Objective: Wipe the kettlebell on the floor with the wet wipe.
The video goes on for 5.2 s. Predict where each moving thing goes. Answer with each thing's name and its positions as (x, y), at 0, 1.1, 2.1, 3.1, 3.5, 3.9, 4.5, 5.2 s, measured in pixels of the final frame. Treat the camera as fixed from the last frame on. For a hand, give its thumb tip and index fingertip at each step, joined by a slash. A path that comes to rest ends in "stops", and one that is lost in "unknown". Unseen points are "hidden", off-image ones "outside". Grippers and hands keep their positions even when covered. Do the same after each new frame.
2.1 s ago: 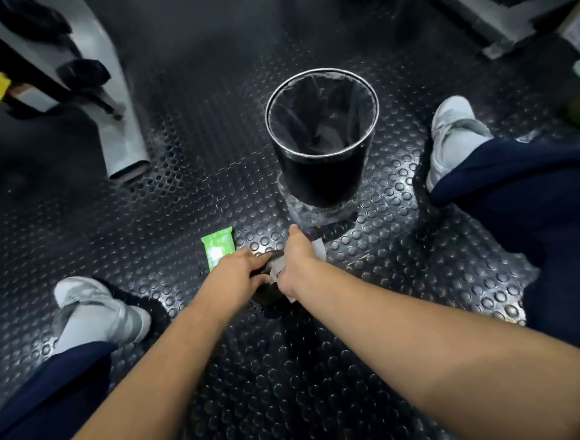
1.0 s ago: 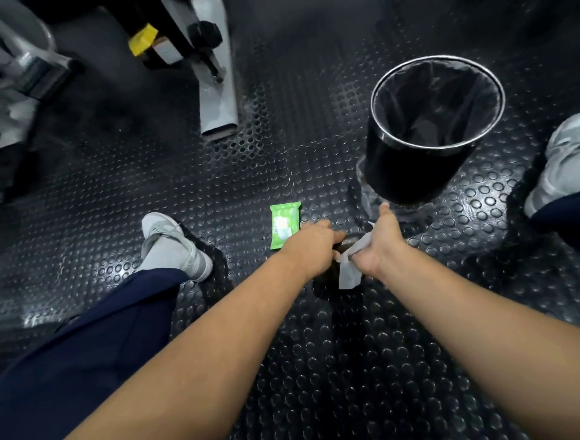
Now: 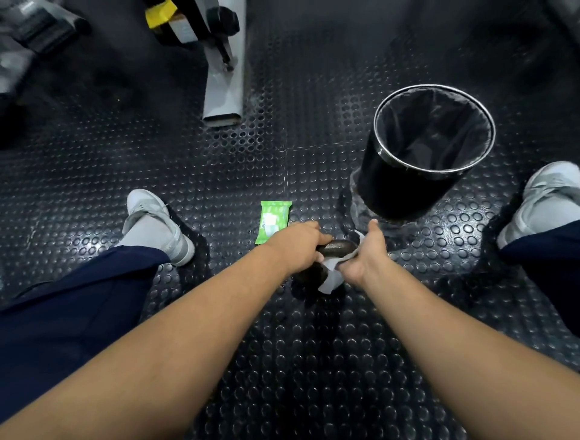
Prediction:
white wet wipe: (334, 270) (336, 262) (338, 261) (332, 268) (333, 271) (332, 267) (366, 261) (321, 265)
left hand: (321, 254)/(331, 233) (320, 257)/(329, 235) (319, 255)/(331, 233) (320, 257)/(331, 234) (319, 256)/(333, 235) (320, 254)/(333, 233) (335, 231)/(327, 206) (311, 270)/(321, 279)
right hand: (365, 215)/(332, 238) (364, 212)/(331, 227) (354, 206)/(324, 237) (359, 214)/(328, 234) (361, 213)/(330, 236) (362, 218)/(329, 236) (372, 245)/(365, 251) (340, 237)/(332, 223)

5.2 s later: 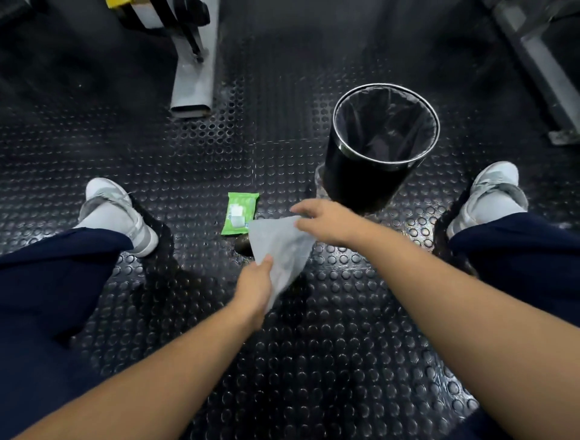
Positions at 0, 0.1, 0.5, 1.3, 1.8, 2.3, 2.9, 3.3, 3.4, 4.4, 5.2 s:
white wet wipe: (280, 249) (276, 254) (288, 275) (283, 224) (290, 224) (291, 223) (289, 243) (293, 245) (291, 245) (286, 225) (289, 223)
left hand: (270, 255)/(281, 264) (266, 265)/(277, 270) (278, 262)/(286, 265) (312, 266)/(315, 250) (306, 280)/(313, 262) (302, 281)/(306, 265) (311, 276)/(318, 261) (306, 280)/(309, 264) (307, 280)/(308, 263) (303, 275)/(309, 264) (314, 277)/(319, 255)
right hand: (297, 222)/(291, 209) (291, 230)/(289, 218) (299, 240)/(291, 216) (298, 247)/(291, 214) (300, 247)/(295, 213) (296, 246)/(293, 212) (291, 246)/(292, 212) (293, 248)/(294, 212) (291, 247)/(292, 212) (292, 244)/(293, 211) (295, 242)/(296, 210)

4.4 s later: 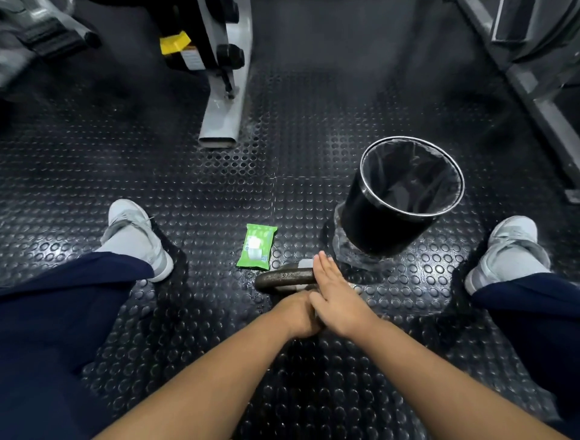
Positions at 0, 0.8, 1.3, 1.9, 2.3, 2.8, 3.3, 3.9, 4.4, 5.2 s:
white wet wipe: (306, 266) (310, 264) (309, 261) (313, 264) (308, 263) (307, 264) (315, 300) (315, 298) (310, 264) (307, 289)
left hand: (322, 320)/(327, 307) (333, 324)/(338, 300) (324, 314)/(331, 292) (322, 323)/(329, 303) (326, 301)/(330, 273) (330, 321)/(332, 292) (328, 334)/(325, 301) (323, 324)/(327, 298) (329, 305)/(328, 285) (330, 316)/(334, 292)

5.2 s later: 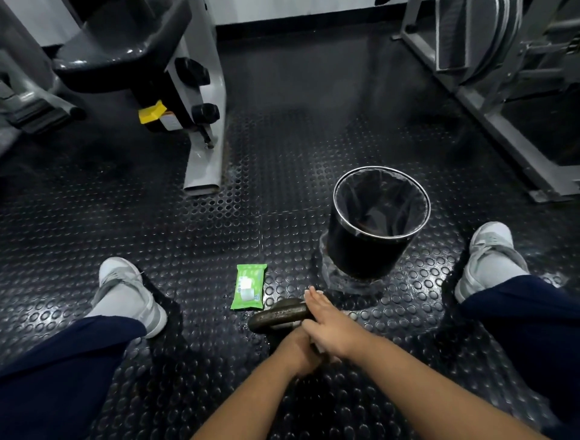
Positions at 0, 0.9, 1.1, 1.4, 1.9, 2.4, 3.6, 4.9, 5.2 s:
white wet wipe: (301, 325) (276, 339) (190, 265) (270, 219) (308, 312) (295, 318) (286, 311) (284, 308) (280, 310)
left hand: (326, 349)/(327, 323) (263, 306)/(275, 318) (163, 238)/(182, 243) (274, 247)/(274, 251) (313, 374)/(312, 330) (288, 350)/(288, 334) (257, 329)/(259, 316) (254, 332)/(255, 321) (254, 332)/(256, 323)
right hand: (303, 319)/(305, 288) (331, 327)/(331, 293) (338, 332)/(343, 304) (341, 330)/(344, 301) (332, 307)/(323, 281) (301, 321)/(293, 302) (277, 355)/(294, 306) (252, 361)/(273, 304) (255, 372)/(266, 316)

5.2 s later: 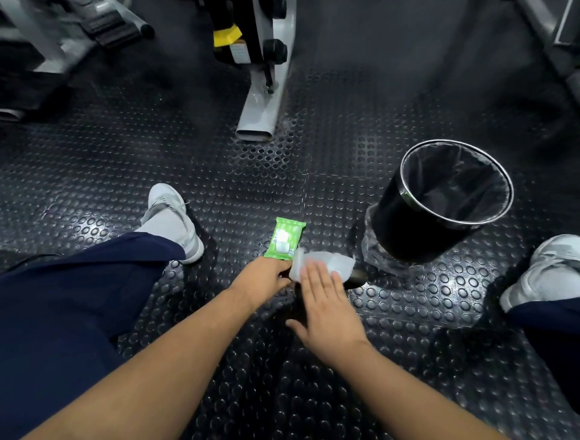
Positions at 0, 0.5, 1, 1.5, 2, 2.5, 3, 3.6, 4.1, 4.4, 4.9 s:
white wet wipe: (322, 266) (317, 265) (318, 265) (327, 261) (332, 272) (334, 268) (339, 271) (338, 272) (339, 272) (318, 265) (314, 269)
right hand: (286, 317)/(307, 268) (276, 318)/(297, 268) (270, 306)/(296, 256) (279, 299)/(310, 251) (292, 291)/(327, 248) (297, 304)/(332, 258) (318, 298)/(353, 250) (301, 302)/(337, 254) (303, 297)/(338, 256) (283, 316)/(302, 265) (326, 278)/(318, 261)

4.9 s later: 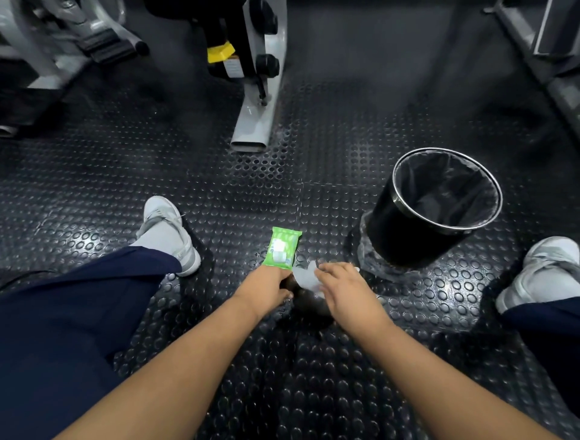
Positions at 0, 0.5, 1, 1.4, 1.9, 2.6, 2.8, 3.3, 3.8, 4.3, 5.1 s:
white wet wipe: (311, 278) (317, 279) (336, 273) (316, 271) (313, 266) (310, 272) (338, 272) (320, 274) (328, 267) (299, 274) (300, 275)
left hand: (288, 290)/(292, 281) (288, 292)/(288, 281) (289, 292)/(290, 284) (281, 287)/(291, 286) (279, 284)/(291, 279) (280, 285)/(286, 286) (289, 293)/(294, 285) (294, 293)/(296, 281) (281, 291)/(289, 294) (285, 291)/(293, 292) (285, 292)/(291, 289)
right hand: (324, 287)/(315, 270) (348, 290)/(332, 254) (320, 314)/(349, 271) (278, 324)/(298, 271) (270, 322)/(293, 268) (275, 337)/(293, 281) (308, 318)/(336, 271) (294, 306)/(311, 265) (262, 268)/(294, 287) (275, 273)/(310, 288) (283, 275)/(306, 283)

